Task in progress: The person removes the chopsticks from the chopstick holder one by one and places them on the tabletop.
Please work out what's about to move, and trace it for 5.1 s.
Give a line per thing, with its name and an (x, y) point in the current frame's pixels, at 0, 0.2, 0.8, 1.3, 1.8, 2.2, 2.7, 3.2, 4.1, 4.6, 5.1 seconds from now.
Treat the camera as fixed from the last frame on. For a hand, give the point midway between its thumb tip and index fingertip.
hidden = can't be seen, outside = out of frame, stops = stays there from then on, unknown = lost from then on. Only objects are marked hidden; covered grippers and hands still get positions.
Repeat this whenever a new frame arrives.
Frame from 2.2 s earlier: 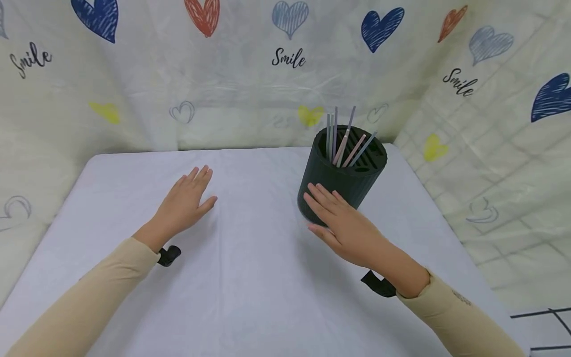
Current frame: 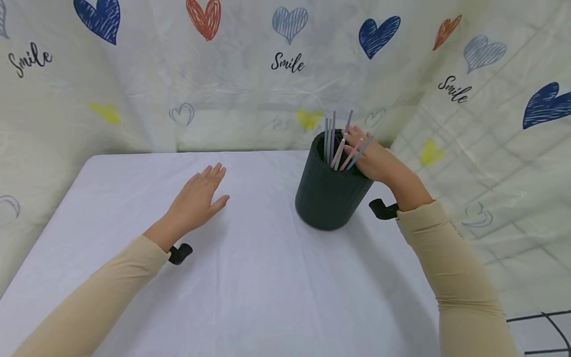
blue chopstick: (326, 141) (326, 141) (326, 141) (326, 141) (326, 141) (326, 141) (328, 141) (324, 128) (265, 105) (262, 147) (271, 179)
left hand: (232, 183) (246, 174) (289, 146) (315, 137) (329, 136) (337, 137) (339, 138) (335, 119) (266, 86) (264, 118) (276, 145)

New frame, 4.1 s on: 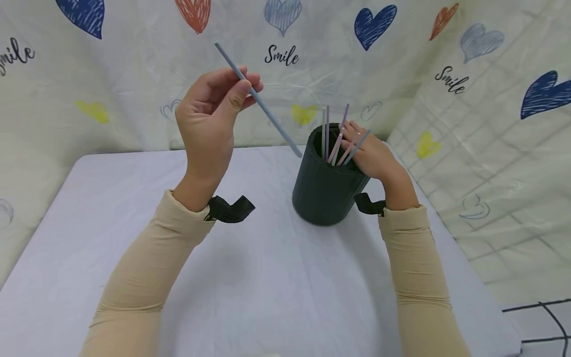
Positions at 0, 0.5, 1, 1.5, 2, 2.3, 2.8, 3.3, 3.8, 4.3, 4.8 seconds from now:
blue chopstick: (258, 100) (255, 144) (267, 178) (273, 202) (279, 208) (277, 210) (276, 217) (275, 216) (273, 216) (281, 220) (281, 220)
left hand: (258, 79) (257, 113) (271, 141) (279, 166) (285, 175) (282, 179) (281, 185) (280, 186) (279, 187) (278, 188) (280, 177)

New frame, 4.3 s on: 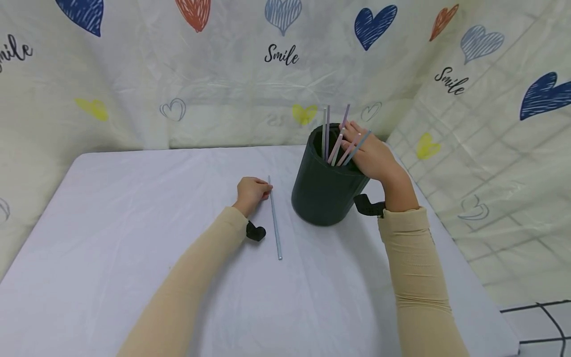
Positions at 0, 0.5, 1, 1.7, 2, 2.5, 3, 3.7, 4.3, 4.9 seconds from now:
pale green chopstick: (323, 135) (323, 135) (323, 135) (323, 135) (323, 135) (325, 135) (322, 121) (272, 88) (259, 142) (256, 187)
left hand: (278, 188) (279, 177) (291, 157) (317, 131) (331, 127) (339, 129) (335, 105) (261, 48) (256, 102) (260, 143)

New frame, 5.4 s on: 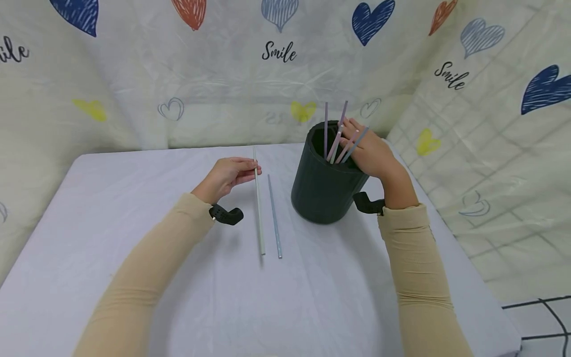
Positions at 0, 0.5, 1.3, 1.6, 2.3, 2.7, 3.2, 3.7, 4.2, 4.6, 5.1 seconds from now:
pale green chopstick: (259, 200) (261, 212) (259, 215) stops
pink chopstick: (333, 147) (333, 147) (333, 147) (333, 147) (333, 147) (333, 147) (333, 147) (333, 147) (333, 147) (334, 146) (330, 135)
left hand: (264, 164) (267, 177) (265, 183) (263, 183) (265, 168) (284, 148) (306, 140) (328, 144) (341, 147) (344, 148) (343, 130)

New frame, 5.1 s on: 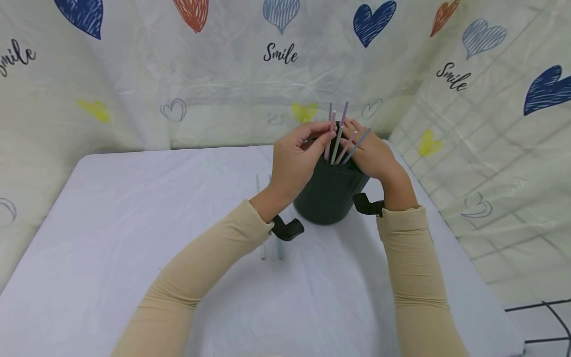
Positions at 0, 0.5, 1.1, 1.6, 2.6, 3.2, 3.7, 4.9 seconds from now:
pink chopstick: (330, 136) (312, 116) (260, 125) (248, 189) (245, 209) (246, 212) (250, 242) (250, 242)
left hand: (343, 131) (321, 103) (269, 103) (256, 144) (253, 176) (253, 183) (252, 186) (308, 128)

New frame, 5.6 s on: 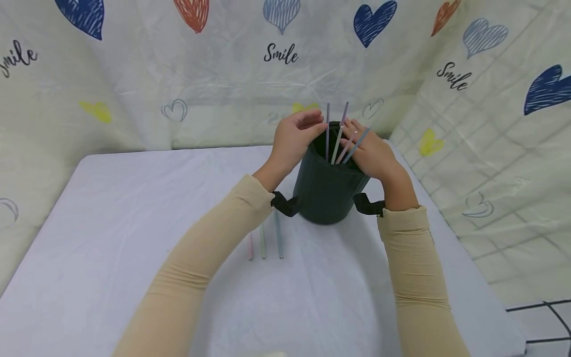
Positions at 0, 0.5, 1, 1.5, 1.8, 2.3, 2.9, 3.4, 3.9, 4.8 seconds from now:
purple chopstick: (327, 132) (327, 133) (329, 125) (317, 99) (293, 89) (245, 113) (232, 161) (234, 190) (234, 202) (237, 213)
left hand: (334, 117) (340, 119) (342, 106) (320, 68) (282, 51) (229, 73) (225, 123) (238, 151) (242, 164) (243, 177)

